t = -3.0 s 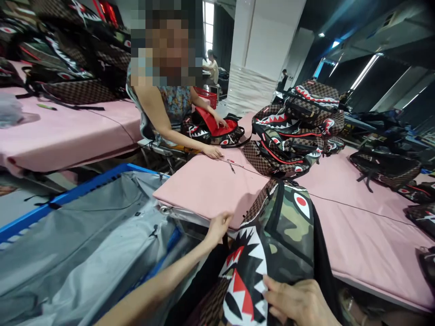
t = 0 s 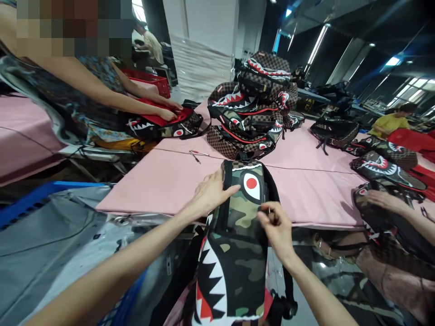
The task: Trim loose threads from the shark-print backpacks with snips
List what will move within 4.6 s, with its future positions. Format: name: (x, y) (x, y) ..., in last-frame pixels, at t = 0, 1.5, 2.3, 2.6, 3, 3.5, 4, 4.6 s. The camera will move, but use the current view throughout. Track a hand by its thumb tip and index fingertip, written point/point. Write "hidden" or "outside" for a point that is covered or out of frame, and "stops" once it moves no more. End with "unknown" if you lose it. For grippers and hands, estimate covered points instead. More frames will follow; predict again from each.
shark-print checkered and camo backpack: (237, 244) (264, 183) (265, 182) (270, 183) (279, 194) (266, 196) (273, 189) (265, 201)
small black thread snips: (268, 214) hidden hidden (351, 171) (323, 150) (334, 155) (323, 190) (371, 173)
left hand: (236, 187)/(224, 179) (259, 174)/(256, 183) (261, 176)/(255, 185) (273, 127)/(275, 122) (306, 120)/(318, 125) (287, 83)/(273, 110) (288, 171)/(298, 168) (297, 184)/(299, 164)
right hand: (258, 214)/(257, 209) (297, 176)/(291, 161) (294, 184)/(283, 173) (318, 168)/(326, 155) (321, 147)/(315, 148) (326, 149)/(322, 154) (333, 191)/(322, 182) (338, 144)/(324, 162)

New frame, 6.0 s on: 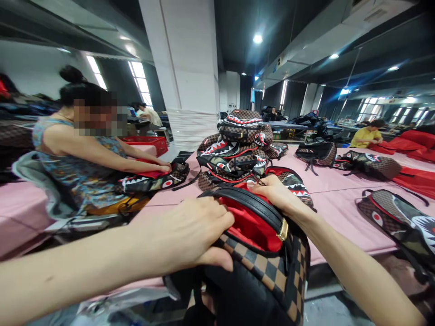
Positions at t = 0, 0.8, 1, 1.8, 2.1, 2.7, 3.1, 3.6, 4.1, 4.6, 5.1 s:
shark-print checkered and camo backpack: (248, 258) (237, 268) (236, 259) (231, 249) (231, 249) (229, 252) (227, 253) (226, 257) (226, 243) (224, 242) (214, 256)
small black thread snips: hidden hidden hidden (241, 178) hidden hidden hidden hidden (282, 203) (282, 221) (283, 241)
left hand: (238, 272)/(223, 239) (218, 264)/(213, 255) (211, 181)/(211, 189) (223, 192)/(215, 195) (216, 191)/(209, 191) (216, 192)/(210, 192) (215, 190)/(209, 191) (217, 191)/(209, 193) (222, 178)/(225, 187) (179, 231)/(179, 242) (192, 267)/(207, 259)
right hand: (243, 187)/(259, 196) (229, 189)/(245, 199) (233, 189)/(243, 197) (237, 182)/(233, 180) (226, 186)/(222, 189) (225, 181)/(226, 190) (220, 177)/(226, 190) (226, 178)/(226, 185) (266, 204)/(267, 196) (248, 171)/(251, 176) (269, 241)/(271, 244)

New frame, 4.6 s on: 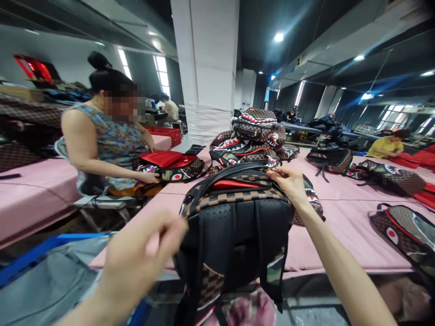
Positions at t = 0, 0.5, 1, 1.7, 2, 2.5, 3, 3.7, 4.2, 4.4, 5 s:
shark-print checkered and camo backpack: (237, 235) (229, 247) (227, 313) (230, 280) (229, 276) (229, 280) (232, 266) (241, 247) (243, 259) (243, 257) (245, 262)
small black thread snips: (298, 223) (296, 242) (292, 213) (260, 261) (262, 268) (228, 276) (269, 249) (286, 239) (296, 234) (299, 232) (308, 240)
left hand: (200, 218)/(199, 229) (212, 253)/(223, 248) (229, 217)/(234, 218) (220, 249)/(228, 255) (224, 247)/(229, 252) (225, 249)/(227, 260) (235, 196)/(236, 196) (273, 195)/(264, 198) (272, 197)/(266, 202) (272, 195)/(267, 198) (305, 268)/(297, 283)
right hand: (265, 170)/(266, 175) (283, 240)/(284, 244) (268, 218)/(266, 220) (252, 259)/(254, 267) (257, 263)/(255, 255) (235, 275)/(230, 276) (262, 245)/(262, 239) (274, 221)/(274, 225) (288, 233)/(286, 238) (289, 232)/(287, 236) (299, 239)/(295, 241)

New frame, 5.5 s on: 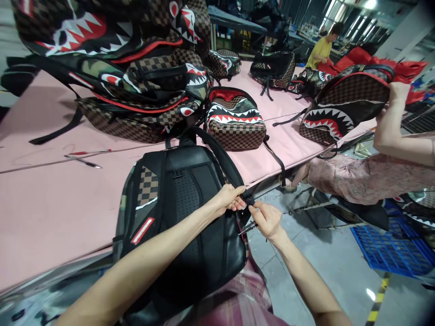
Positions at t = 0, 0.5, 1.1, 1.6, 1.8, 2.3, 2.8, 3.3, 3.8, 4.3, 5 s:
small black thread snips: (249, 227) (274, 199) (299, 198) (256, 214) (241, 215) (241, 218) (225, 240) (234, 233) (225, 211) (250, 191) (224, 212)
left hand: (250, 186)/(245, 202) (244, 192)/(244, 190) (242, 201)/(245, 194) (229, 202)/(230, 195) (227, 201)/(226, 193) (223, 200)/(219, 199) (222, 209)/(210, 209) (209, 213)/(207, 194) (208, 211)/(212, 192) (208, 211)/(214, 193) (209, 212)/(216, 193)
right hand: (251, 213)/(246, 212) (260, 197)/(256, 195) (279, 197)/(277, 203) (239, 216)/(237, 207) (226, 219)/(226, 208) (226, 220)/(225, 214) (227, 229)/(219, 223) (225, 232)/(225, 215) (229, 214)/(229, 210) (240, 202)/(234, 197) (227, 217)/(225, 213)

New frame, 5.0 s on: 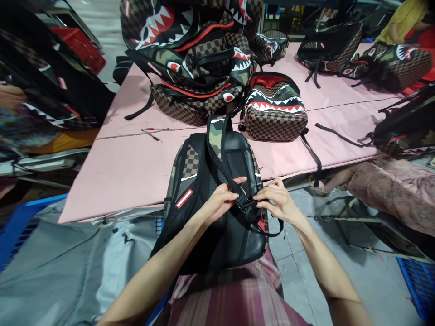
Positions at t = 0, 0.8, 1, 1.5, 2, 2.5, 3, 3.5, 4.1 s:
small black thread snips: (253, 200) (253, 199) (252, 205) (278, 199) (263, 211) (260, 211) (256, 233) (259, 205) (248, 204)
left hand: (239, 196)/(247, 179) (238, 196)/(246, 180) (241, 195)/(246, 182) (252, 179)/(246, 187) (259, 182)/(252, 190) (241, 191)/(237, 193) (232, 201)/(227, 191) (239, 197)/(237, 187) (241, 194)/(242, 185)
right hand: (255, 206)/(253, 201) (255, 204)/(253, 199) (255, 206)/(252, 201) (273, 201)/(271, 193) (271, 216)/(265, 209) (254, 212)/(255, 200) (254, 224)/(251, 223) (247, 212)/(249, 207) (246, 207)/(247, 206)

